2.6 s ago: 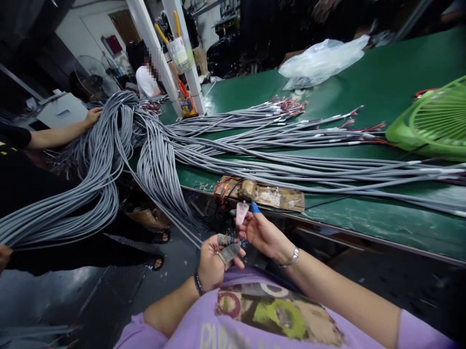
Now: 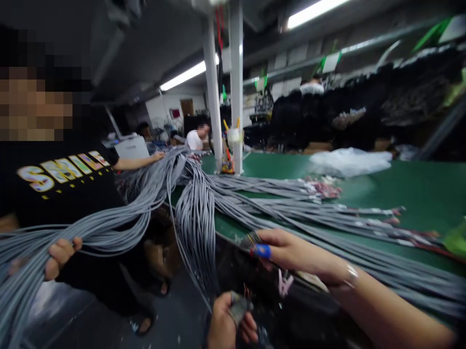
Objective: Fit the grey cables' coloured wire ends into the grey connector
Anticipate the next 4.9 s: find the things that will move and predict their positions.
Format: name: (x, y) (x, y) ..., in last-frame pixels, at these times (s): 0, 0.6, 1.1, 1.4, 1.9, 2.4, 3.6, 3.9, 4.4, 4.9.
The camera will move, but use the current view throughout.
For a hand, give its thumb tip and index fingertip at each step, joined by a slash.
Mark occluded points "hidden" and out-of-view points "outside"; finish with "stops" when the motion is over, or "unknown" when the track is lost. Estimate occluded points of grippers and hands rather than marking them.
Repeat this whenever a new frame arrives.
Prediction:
grey cables with coloured wire ends: (237, 306) (281, 337) (271, 323) (270, 317) (272, 310) (274, 311) (274, 324) (276, 319) (277, 310) (276, 313)
left hand: (254, 300)/(255, 316) (296, 343)/outside (277, 318)/(279, 332) (274, 312)/(274, 324) (281, 309)/(277, 320) (284, 309)/(277, 319) (283, 321)/(280, 338) (284, 311)/(279, 326) (286, 304)/(281, 316) (286, 309)/(280, 323)
right hand: (256, 251)/(254, 256) (281, 325)/(289, 333) (285, 317)/(289, 326) (286, 322)/(290, 332) (297, 278)/(285, 290) (294, 273)/(282, 284) (287, 312)/(286, 318) (298, 284)/(287, 297) (295, 274)/(282, 285) (295, 272)/(280, 279)

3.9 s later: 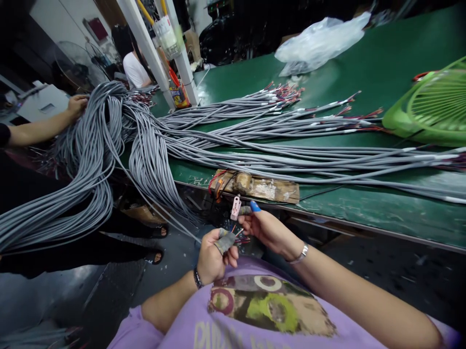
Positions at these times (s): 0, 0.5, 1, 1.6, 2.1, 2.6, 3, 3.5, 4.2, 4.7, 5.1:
right hand: (246, 205)/(239, 217) (243, 198)/(234, 210) (245, 195)/(232, 205) (240, 200)/(232, 206) (239, 216)/(237, 226) (234, 232)/(239, 235) (245, 201)/(237, 214) (242, 197)/(232, 205) (241, 200)/(232, 208) (244, 197)/(231, 206) (240, 204)/(231, 208)

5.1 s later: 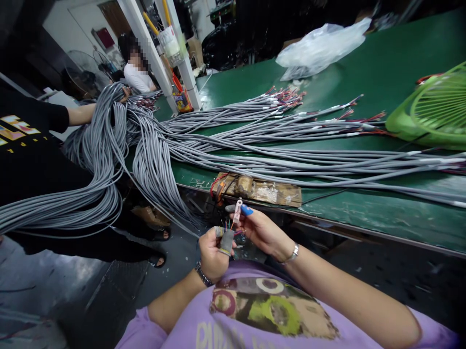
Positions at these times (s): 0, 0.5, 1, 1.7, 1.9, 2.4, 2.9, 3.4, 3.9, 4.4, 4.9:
left hand: (231, 234)/(232, 237) (231, 232)/(232, 238) (231, 233)/(232, 239) (234, 236)/(234, 241) (237, 237)/(235, 243) (227, 236)/(230, 244) (232, 239)/(232, 247) (227, 235)/(228, 244) (230, 230)/(229, 237) (236, 229)/(234, 237) (231, 232)/(230, 241)
right hand: (241, 207)/(233, 211) (240, 206)/(232, 210) (244, 206)/(234, 214) (242, 231)/(241, 234) (238, 233)/(241, 236) (231, 234)/(235, 239) (229, 232)/(229, 236) (235, 227)/(238, 236) (240, 207)/(236, 219) (243, 201)/(231, 209) (240, 206)/(236, 215)

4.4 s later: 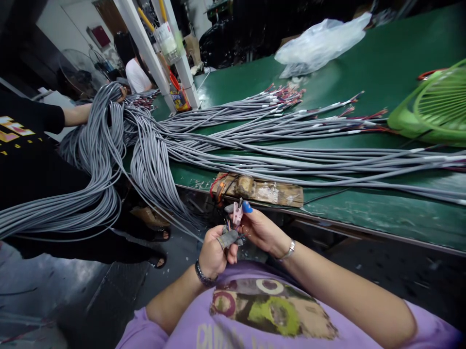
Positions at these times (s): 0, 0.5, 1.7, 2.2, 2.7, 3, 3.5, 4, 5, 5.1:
left hand: (237, 232)/(235, 239) (232, 235)/(231, 244) (232, 236)/(232, 244) (237, 229)/(238, 237) (235, 230)/(236, 238) (236, 229)/(238, 236) (235, 231)/(237, 237) (231, 233)/(233, 239) (233, 242)/(234, 241) (236, 244)/(236, 245)
right hand: (244, 202)/(232, 210) (241, 207)/(237, 216) (242, 207)/(237, 216) (242, 200)/(234, 209) (245, 207)/(231, 215) (242, 204)/(232, 208) (245, 202)/(235, 211) (243, 206)/(235, 214) (241, 223)/(235, 228) (237, 232)/(237, 234)

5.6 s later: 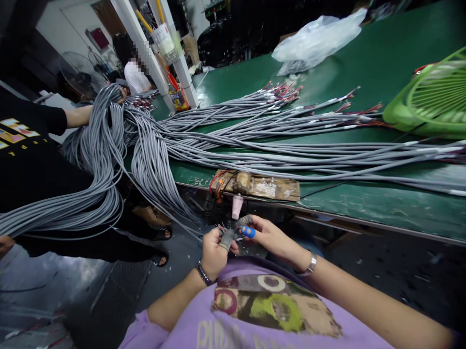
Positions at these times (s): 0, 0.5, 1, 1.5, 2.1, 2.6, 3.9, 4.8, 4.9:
left hand: (235, 231)/(234, 242) (238, 237)/(240, 249) (234, 240)/(234, 246) (231, 232)/(232, 241) (234, 234)/(232, 243) (226, 232)/(228, 238) (228, 224)/(230, 230) stops
right hand: (240, 230)/(239, 230) (235, 227)/(238, 234) (228, 234)/(234, 235) (231, 230)/(236, 234) (229, 230)/(234, 233) (247, 203)/(241, 215) (243, 201)/(237, 212) stops

